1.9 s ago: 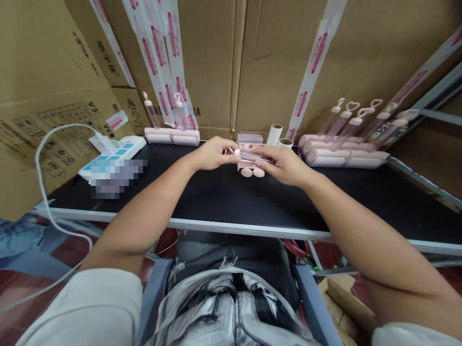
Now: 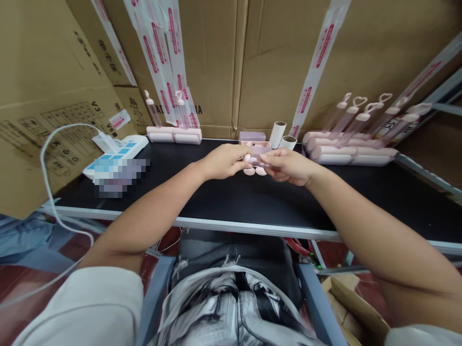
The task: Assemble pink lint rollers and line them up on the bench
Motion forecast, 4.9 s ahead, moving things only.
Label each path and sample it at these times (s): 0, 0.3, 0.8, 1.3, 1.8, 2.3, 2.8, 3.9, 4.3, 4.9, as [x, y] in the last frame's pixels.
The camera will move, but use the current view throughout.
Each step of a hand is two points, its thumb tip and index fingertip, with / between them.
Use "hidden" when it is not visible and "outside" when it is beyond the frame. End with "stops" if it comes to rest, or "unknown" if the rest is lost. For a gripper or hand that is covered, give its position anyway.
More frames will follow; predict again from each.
translucent pink handle with heart loop: [258, 161] [258, 156] [247, 184] stops
white lint roll: [288, 143] [286, 147] [284, 152] [269, 139] [247, 131] [247, 135] [241, 129] [251, 136] [248, 139] [242, 133]
round pink end cap: [261, 171] [261, 171] [261, 171] [261, 171] [261, 171] [262, 173] [263, 174] [273, 139] [266, 148] hidden
left hand: [249, 166]/[248, 164] [248, 162]/[245, 158] [233, 193]/[226, 188] [257, 164]/[247, 138] [236, 118]/[229, 123] [235, 116]/[229, 124] [223, 108]/[223, 121] [239, 117]/[232, 134] [237, 115]/[235, 133] [250, 132]/[242, 131]
right hand: [257, 156]/[264, 170] [274, 132]/[271, 146] [279, 152]/[283, 136] [271, 136]/[279, 133] [262, 161]/[260, 163] [261, 174]/[255, 168] [262, 174]/[257, 171] [264, 145]/[270, 147] [262, 151]/[267, 150] [255, 164]/[251, 162]

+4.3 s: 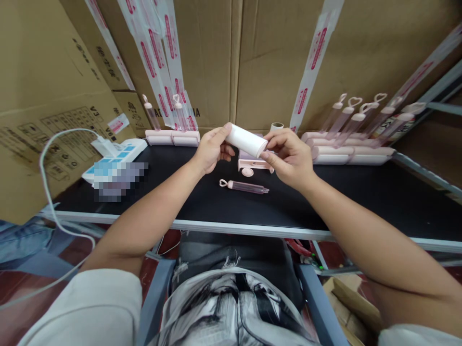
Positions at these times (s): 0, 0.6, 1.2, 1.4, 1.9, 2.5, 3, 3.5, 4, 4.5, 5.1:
white lint roll: [245, 140] [239, 135] [245, 145] [246, 145] [247, 148] [249, 150] [249, 142] [238, 141] [239, 128] [238, 128] [244, 135]
round pink end cap: [248, 172] [248, 172] [253, 174] [254, 168] [268, 142] [258, 147] [252, 138] [238, 123] hidden hidden hidden
pink roller frame: [255, 164] [255, 164] [255, 164] [255, 164] [255, 164] [255, 164] [255, 164] [250, 166] [257, 149] [257, 124] [252, 133]
left hand: [234, 117]/[233, 134] [246, 133]/[239, 133] [249, 158]/[241, 146] [247, 157]/[241, 145] [250, 159]/[248, 148] [252, 160]/[251, 149] [254, 154]/[256, 134] [245, 136]/[238, 117] [230, 118]/[223, 99] [234, 121]/[229, 104] [235, 122]/[240, 112]
right hand: [259, 152]/[264, 151] [253, 165]/[249, 164] [254, 176]/[254, 181] [254, 170]/[246, 165] [266, 144]/[271, 141] [258, 152]/[261, 148] [275, 145]/[269, 139] [267, 174]/[264, 172] [255, 153]/[256, 151] [254, 159]/[257, 155] [251, 167]/[253, 151]

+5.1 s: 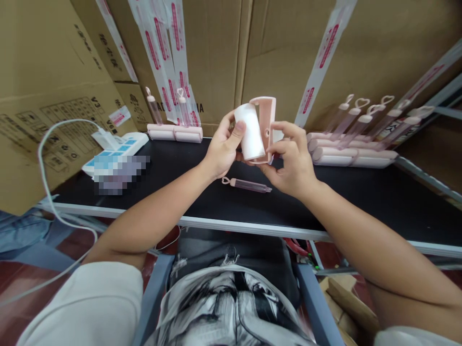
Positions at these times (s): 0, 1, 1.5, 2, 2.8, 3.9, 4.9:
white lint roll: [250, 132] [253, 137] [250, 135] [249, 134] [254, 149] [247, 157] [250, 146]
pink roller frame: [266, 128] [266, 136] [268, 133] [271, 134] [266, 153] [257, 159] [263, 147]
left hand: [242, 118]/[246, 108] [249, 124]/[244, 106] [248, 123]/[243, 111] [267, 141]/[243, 104] [249, 167]/[266, 135] [241, 172]/[259, 145] [264, 155]/[255, 125]
right hand: [255, 165]/[258, 149] [251, 167]/[257, 150] [249, 168]/[254, 150] [247, 163]/[253, 137] [267, 151]/[259, 144] [254, 165]/[262, 148] [254, 160]/[263, 129]

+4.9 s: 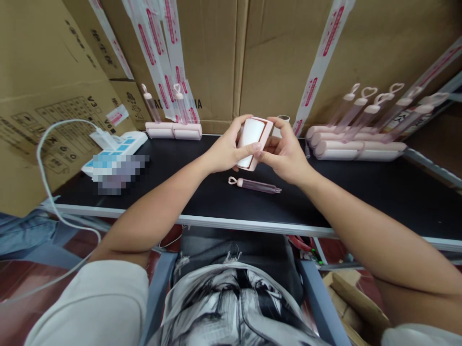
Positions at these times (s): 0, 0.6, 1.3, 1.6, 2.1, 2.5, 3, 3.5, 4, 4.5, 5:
translucent pink handle with heart loop: [256, 185] [251, 184] [284, 131] [279, 135] [266, 142] [265, 140] [265, 142] [293, 117] [287, 122] [281, 127] [281, 123]
white lint roll: [250, 142] [229, 127] [226, 131] [223, 130] [224, 135] [219, 129] [221, 131] [245, 98] [239, 110] [237, 116] [239, 111]
pink roller frame: [263, 142] [240, 129] [238, 132] [235, 131] [234, 138] [231, 132] [233, 133] [261, 103] [254, 112] [250, 117] [252, 114]
translucent purple roller cover: hidden [257, 152] [257, 152] [257, 152] [257, 152] [257, 152] [257, 152] [257, 152] [252, 156] [223, 108] [222, 109]
left hand: [264, 150]/[254, 120] [242, 126]/[238, 119] [240, 129]/[239, 115] [235, 126]/[236, 118] [238, 137]/[234, 119] [233, 132]/[231, 123] [237, 134]/[233, 122] [238, 132]/[242, 128] [250, 168]/[253, 150] [220, 108]/[222, 110] [220, 112]/[224, 108]
right hand: [253, 156]/[263, 123] [249, 190]/[251, 186] [282, 136]/[294, 124] [274, 146]/[286, 132] [265, 153]/[270, 143] [266, 153]/[266, 139] [263, 154]/[264, 140] [303, 119]/[299, 115] [299, 122]/[295, 119] [289, 128]/[289, 124] [289, 126]/[289, 122]

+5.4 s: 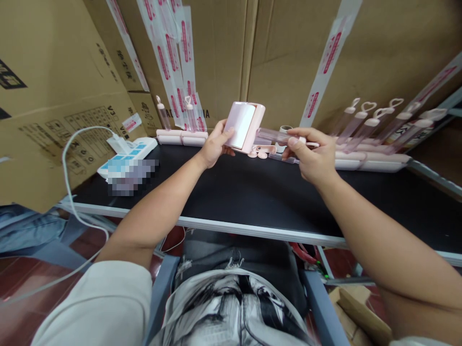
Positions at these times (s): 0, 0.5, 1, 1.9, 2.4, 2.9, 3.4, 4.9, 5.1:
translucent pink handle with heart loop: [281, 137] [276, 140] [272, 141] [183, 123] [171, 119] [158, 114] stops
white lint roll: [243, 126] [242, 127] [243, 130] [190, 153] [182, 149] [174, 146] [167, 145] stops
white lint roll: [282, 140] [282, 140] [282, 140] [282, 140] [282, 140] [282, 140] [282, 139] [236, 161] [235, 162]
pink roller frame: [254, 129] [252, 130] [250, 133] [191, 145] [183, 142] [175, 139] [167, 139] stops
translucent purple roller cover: [234, 124] [239, 126] [241, 125] [190, 154] [182, 151] [175, 148] [167, 147] stops
translucent pink handle tube: [284, 159] [284, 159] [284, 159] [284, 159] [284, 159] [284, 159] [284, 159] hidden [280, 149]
left hand: [234, 128]/[236, 121] [241, 133]/[238, 125] [252, 151]/[247, 126] [187, 151]/[189, 144] unknown
right hand: [286, 139]/[287, 135] [280, 143]/[279, 138] [276, 141]/[276, 138] [265, 159]/[260, 146] [265, 159]/[259, 150] [298, 136]/[297, 136] [286, 137]/[285, 127] [271, 150]/[266, 145] [278, 155]/[276, 149]

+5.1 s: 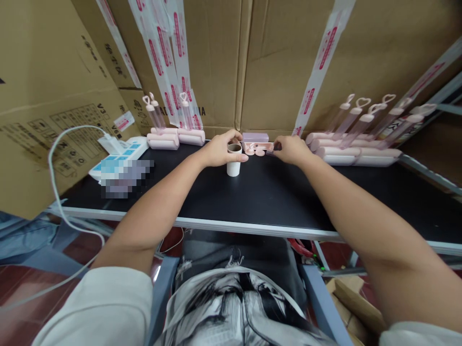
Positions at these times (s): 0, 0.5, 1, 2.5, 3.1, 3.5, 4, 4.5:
translucent pink handle tube: [277, 146] [267, 142] [219, 109] [241, 142] [242, 145] [246, 145] [248, 144] [252, 138]
pink heart loop cap: [250, 148] [250, 148] [259, 150] [262, 135] [262, 144] [263, 144] [265, 142] [273, 135]
left hand: [246, 159]/[242, 142] [247, 132]/[239, 130] [225, 104]/[232, 113] [247, 150]/[242, 146] [251, 153]/[251, 147] [250, 151]/[248, 145] [255, 152]/[252, 142] [261, 148]/[257, 132]
right hand: [275, 152]/[273, 147] [261, 148]/[270, 141] [258, 149]/[250, 147] [260, 136]/[268, 131] [252, 150]/[254, 146] [253, 150]/[253, 147] [256, 145]/[256, 144] [268, 132]/[267, 137]

